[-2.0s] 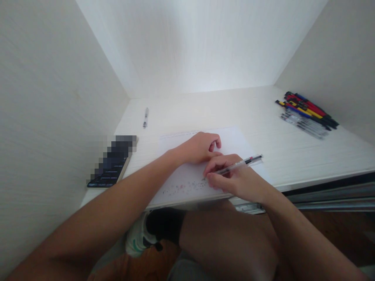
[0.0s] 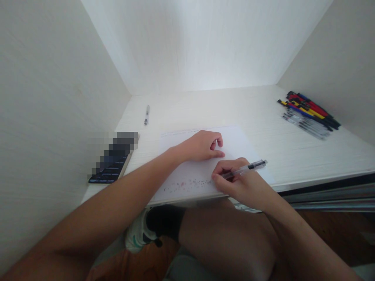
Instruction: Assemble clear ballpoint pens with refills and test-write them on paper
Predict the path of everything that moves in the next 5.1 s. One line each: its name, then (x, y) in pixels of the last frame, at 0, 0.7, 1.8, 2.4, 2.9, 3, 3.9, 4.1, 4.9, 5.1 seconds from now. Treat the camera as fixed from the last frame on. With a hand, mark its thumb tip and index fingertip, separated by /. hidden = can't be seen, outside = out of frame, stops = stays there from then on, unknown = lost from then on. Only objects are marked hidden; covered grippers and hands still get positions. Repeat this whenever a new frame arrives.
clear ballpoint pen: (239, 172) (252, 163) (254, 120) (229, 118) stops
left hand: (223, 156)/(219, 149) (222, 154)/(222, 147) (235, 170)/(227, 146) (234, 169)/(232, 148) stops
right hand: (215, 177)/(219, 185) (219, 169)/(224, 176) (229, 122)/(230, 124) (213, 125)/(214, 127) stops

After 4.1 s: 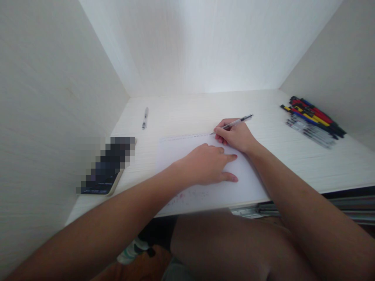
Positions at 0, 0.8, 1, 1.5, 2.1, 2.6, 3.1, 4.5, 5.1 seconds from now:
clear ballpoint pen: (232, 124) (232, 124) (231, 124) (232, 124) (233, 124) (233, 124) (234, 124) (253, 115) (282, 103)
right hand: (216, 131)/(217, 135) (215, 131)/(216, 135) (216, 131)/(216, 135) (216, 131)/(217, 135) (216, 131)/(217, 135) (217, 131)/(218, 135) (218, 130)/(218, 135) (231, 115)/(233, 122) (330, 74)/(277, 108)

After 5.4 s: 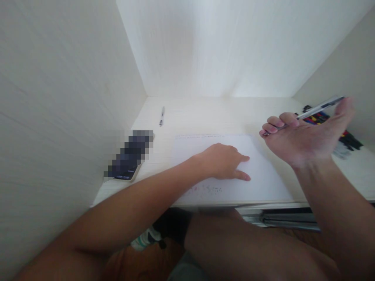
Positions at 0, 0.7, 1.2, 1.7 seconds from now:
clear ballpoint pen: (304, 116) (289, 120) (271, 121) (322, 147)
right hand: (358, 94)/(304, 121) (335, 97)/(287, 132) (276, 130)/(268, 128) (323, 149)/(323, 148)

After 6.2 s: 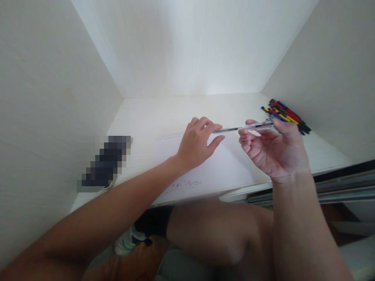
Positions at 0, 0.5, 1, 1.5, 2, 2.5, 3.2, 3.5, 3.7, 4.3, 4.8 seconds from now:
clear ballpoint pen: (240, 128) (243, 130) (243, 132) (242, 133) (242, 135) (246, 131) (248, 131) (244, 135) stops
left hand: (224, 136)/(222, 129) (226, 138)/(223, 136) (229, 142)/(225, 141) (229, 144)/(225, 142) (229, 146)/(224, 144) (231, 146)/(218, 150) (232, 144)/(222, 155) (232, 147)/(220, 149) (229, 145)/(221, 144) (227, 139)/(219, 148) (229, 142)/(222, 139)
right hand: (269, 117)/(250, 123) (271, 117)/(249, 124) (271, 116)/(244, 127) (266, 118)/(252, 126) (264, 112)/(246, 131) (253, 117)/(245, 131) (254, 117)/(249, 130) (234, 128)/(235, 139) (231, 131)/(234, 137) (234, 135)/(237, 137) (233, 135)/(237, 134)

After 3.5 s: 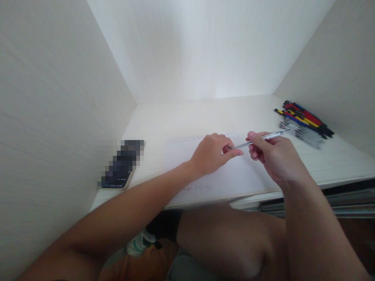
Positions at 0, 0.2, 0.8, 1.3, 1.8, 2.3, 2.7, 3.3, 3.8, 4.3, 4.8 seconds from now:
left hand: (245, 152)/(231, 154) (241, 149)/(233, 148) (240, 143)/(231, 153) (242, 147)/(234, 143) (238, 138)/(231, 149) (241, 141)/(232, 147) (243, 141)/(233, 144) (239, 139)/(232, 149) (241, 144)/(237, 143) (240, 139)/(237, 146) (243, 145)/(239, 143)
right hand: (247, 132)/(249, 143) (244, 136)/(247, 142) (248, 139)/(251, 141) (246, 139)/(250, 138) (245, 140)/(250, 137) (243, 139)/(248, 138) (242, 140)/(247, 138) (239, 141)/(245, 138) stops

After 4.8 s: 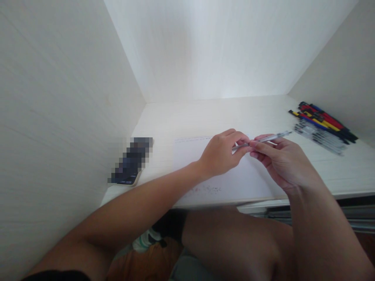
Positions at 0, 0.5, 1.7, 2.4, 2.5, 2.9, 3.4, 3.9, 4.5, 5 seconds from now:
clear ballpoint pen: (263, 140) (264, 140) (268, 139) (262, 140) (263, 139) (265, 139) (263, 144) (263, 147) (248, 143) (244, 139)
small black pen part: hidden hidden hidden hidden hidden (245, 145) (233, 151) stops
left hand: (253, 148)/(249, 146) (249, 143)/(248, 147) (247, 147)/(249, 147) (245, 146)/(244, 150) (243, 146)/(242, 150) (231, 143)/(231, 148) (228, 145)/(227, 149) (229, 146)/(229, 150) (236, 144)/(233, 148) (236, 143)/(234, 146)
right hand: (249, 142)/(254, 141) (249, 145)/(254, 140) (251, 144)/(256, 140) (246, 144)/(250, 142) (247, 143)/(251, 140) (254, 140)/(267, 133) (250, 144)/(256, 137) (254, 145)/(257, 142) (247, 136)/(245, 144) (250, 130)/(252, 139)

